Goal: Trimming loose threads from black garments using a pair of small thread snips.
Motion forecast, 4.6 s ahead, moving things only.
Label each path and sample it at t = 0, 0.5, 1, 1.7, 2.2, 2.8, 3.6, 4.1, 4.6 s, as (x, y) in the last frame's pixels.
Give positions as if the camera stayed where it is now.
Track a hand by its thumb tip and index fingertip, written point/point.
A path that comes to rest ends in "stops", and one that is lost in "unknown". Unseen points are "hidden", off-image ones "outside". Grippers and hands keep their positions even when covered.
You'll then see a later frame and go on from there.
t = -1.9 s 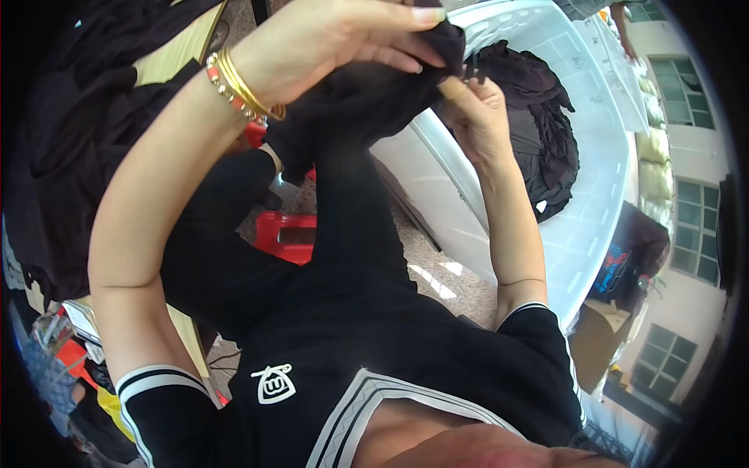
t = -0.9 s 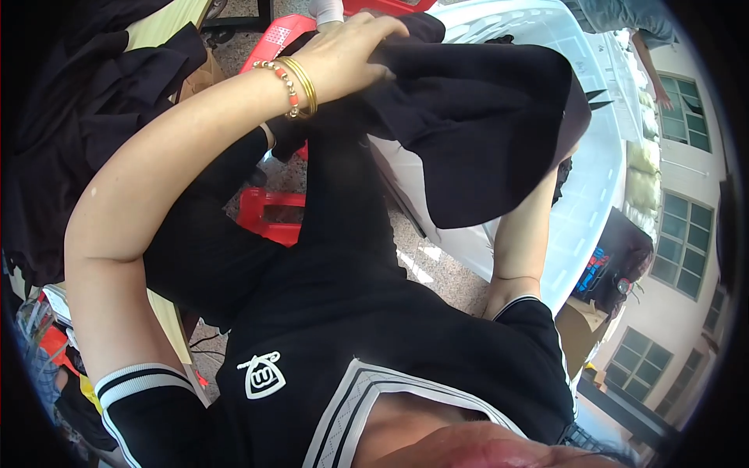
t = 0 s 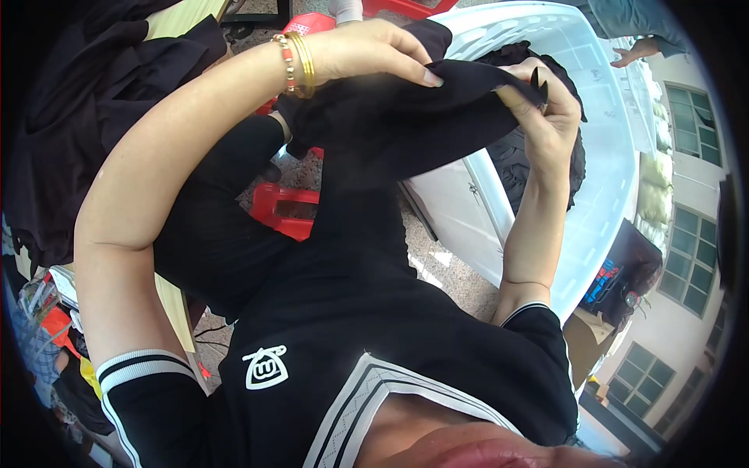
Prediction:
small thread snips: (540, 88) (541, 85) (497, 70) (458, 70) (457, 73) (457, 71) (509, 72) (454, 77) (434, 77)
black garment: (421, 117) (419, 97) (406, 97) (407, 107) (397, 114) (397, 114) (400, 101) (378, 116) (374, 117)
left hand: (428, 86)/(432, 68) (427, 41)/(432, 48) (419, 45)/(423, 49) (427, 49)/(427, 58) (435, 46)/(433, 64) (425, 47)/(427, 61) (406, 72)/(417, 66) (412, 76)/(429, 75) (412, 77)/(424, 77)
right hand: (494, 92)/(498, 76) (511, 89)/(509, 70) (487, 84)/(495, 54) (459, 84)/(462, 56) (460, 87)/(457, 65) (454, 88)/(455, 63) (483, 74)/(484, 70) (450, 91)/(455, 63) (441, 90)/(442, 69)

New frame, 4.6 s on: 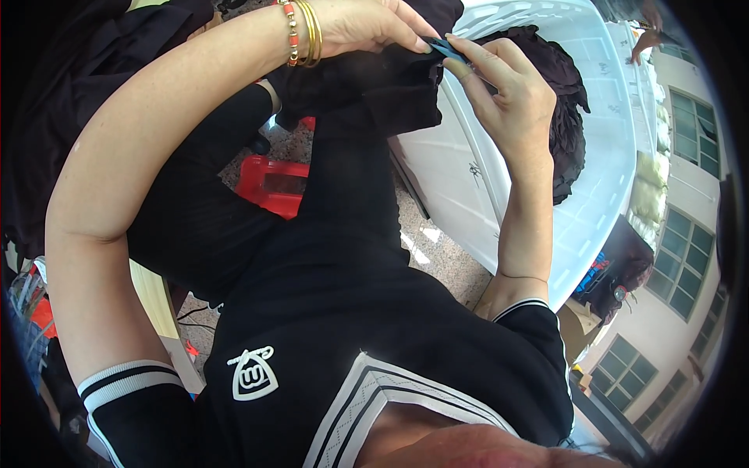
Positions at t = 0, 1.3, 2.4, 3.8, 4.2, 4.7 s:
small thread snips: (446, 49) (499, 45) (455, 49) (538, 46) (544, 42) (464, 41)
black garment: (374, 88) (402, 83) (369, 77) (412, 70) (417, 68) (392, 82)
left hand: (421, 48)/(433, 49) (419, 36)/(420, 35) (422, 33)/(423, 44) (400, 58)/(407, 46) (424, 29)/(426, 23) (433, 20)/(433, 24)
right hand: (453, 64)/(456, 41) (485, 57)/(487, 63) (449, 68)/(453, 40) (514, 53)/(504, 50) (526, 42)/(520, 47) (455, 54)/(472, 29)

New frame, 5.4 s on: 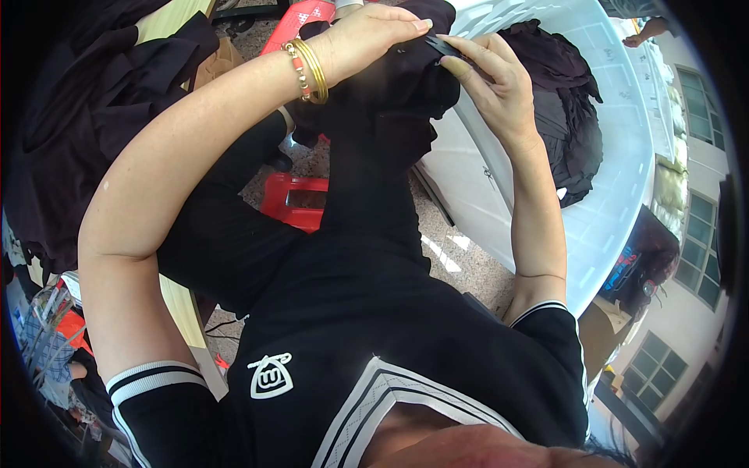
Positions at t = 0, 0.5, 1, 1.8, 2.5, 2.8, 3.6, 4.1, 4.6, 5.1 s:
small thread snips: (442, 47) (452, 28) (504, 42) (528, 97) (538, 128) (468, 118) (420, 139) (490, 109) (441, 63) hidden
black garment: (392, 94) (377, 91) outside (83, 60) (83, 60) (83, 60) (83, 60) (83, 60) (83, 60) hidden
bundle of black garments: hidden hidden hidden (523, 105) (523, 105) (523, 105) (443, 105) (518, 67) (562, 90) outside
left hand: (412, 26)/(419, 29) (421, 55)/(413, 53) unknown
right hand: (444, 64)/(444, 39) (469, 43)/(467, 24) (509, 45)/(506, 33) (612, 68)/(599, 62) (537, 102)/(531, 108) (458, 127)/(461, 121) (409, 143)/(422, 135) (474, 110)/(465, 102) (596, 44)/(581, 17) unknown

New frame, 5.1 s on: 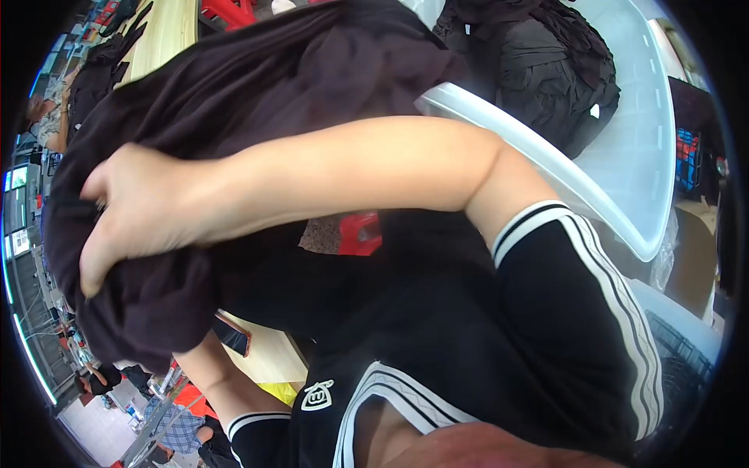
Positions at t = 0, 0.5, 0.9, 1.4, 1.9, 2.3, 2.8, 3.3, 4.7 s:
small thread snips: (91, 207) (260, 74) (398, 126) (502, 40) (496, 41) (486, 45) (475, 49) (467, 104) hidden
bundle of black garments: (222, 117) (237, 176) (348, 137) (349, 131) stops
bundle of black garments: hidden (467, 49) (467, 49) (467, 49) (467, 49) (467, 49) (444, 33) (471, 36) (454, 19)
left hand: (191, 253)/(192, 219) (171, 176)/(180, 158) (315, 147)/(305, 110) (358, 28)/outside (360, 37)/(361, 0) (357, 38)/outside (360, 38)/(362, 1) (361, 43)/(356, 4) (361, 44)/(359, 0)
right hand: (94, 301)/(88, 245) (217, 127)/(217, 114) (393, 156)/(386, 116) (510, 55)/(507, 42) (497, 47)/(479, 19) (489, 28)/(472, 0) (476, 55)/(476, 49) (473, 118)/(471, 114) (487, 87)/(490, 79)

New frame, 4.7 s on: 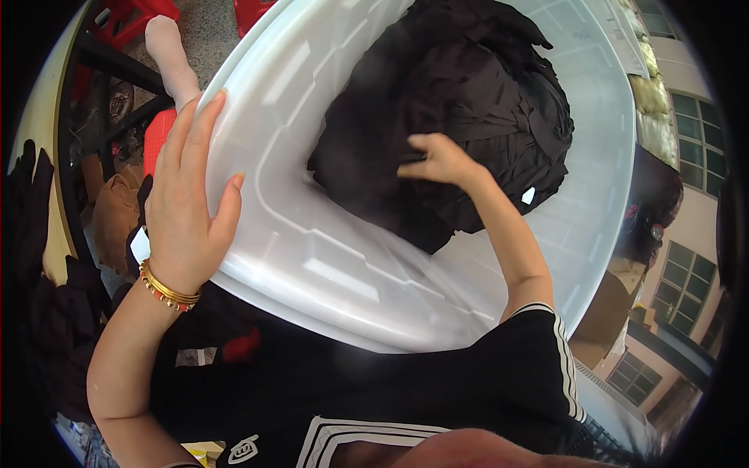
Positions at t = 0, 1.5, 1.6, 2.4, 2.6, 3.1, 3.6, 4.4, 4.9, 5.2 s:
small thread snips: hidden hidden hidden hidden hidden hidden (327, 206) (459, 235) (488, 241) (453, 112)
bundle of black garments: (380, 140) (343, 176) (338, 180) outside hidden (145, 453) (227, 396) (266, 363) (268, 328) (277, 323)
left hand: (223, 174)/(222, 93) (239, 171)/(215, 90) (242, 167)/(219, 87) unknown
right hand: (406, 175)/(413, 162) (376, 144)/(371, 136) (393, 141)/(387, 134) unknown

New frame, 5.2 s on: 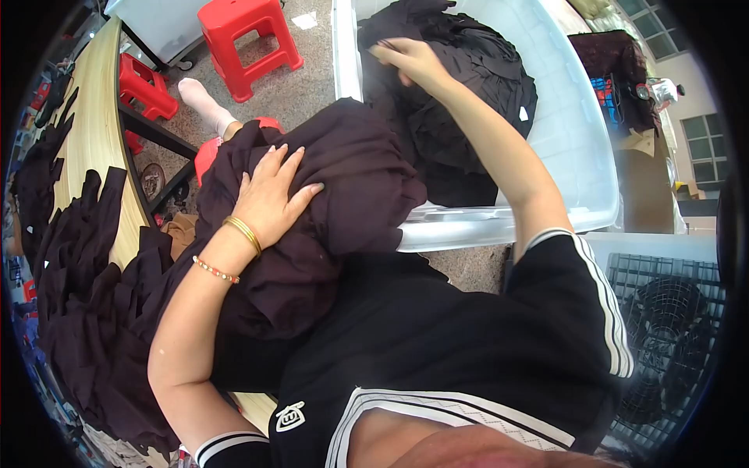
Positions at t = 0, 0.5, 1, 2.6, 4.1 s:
small thread snips: (384, 47) (373, 75) (408, 81) (433, 53) (383, 123)
black garment: (392, 99) (392, 99) (398, 107) (303, 69) (194, 317)
left hand: (315, 191)/(296, 152) (346, 131)/(321, 79) (352, 93)/(316, 63) (197, 80)/(224, 60) (202, 248)/(191, 231)
right hand: (378, 55)/(383, 51) (368, 76)/(369, 78) (402, 83)/(402, 89) (417, 63)/(407, 78) (367, 144)/(360, 125)

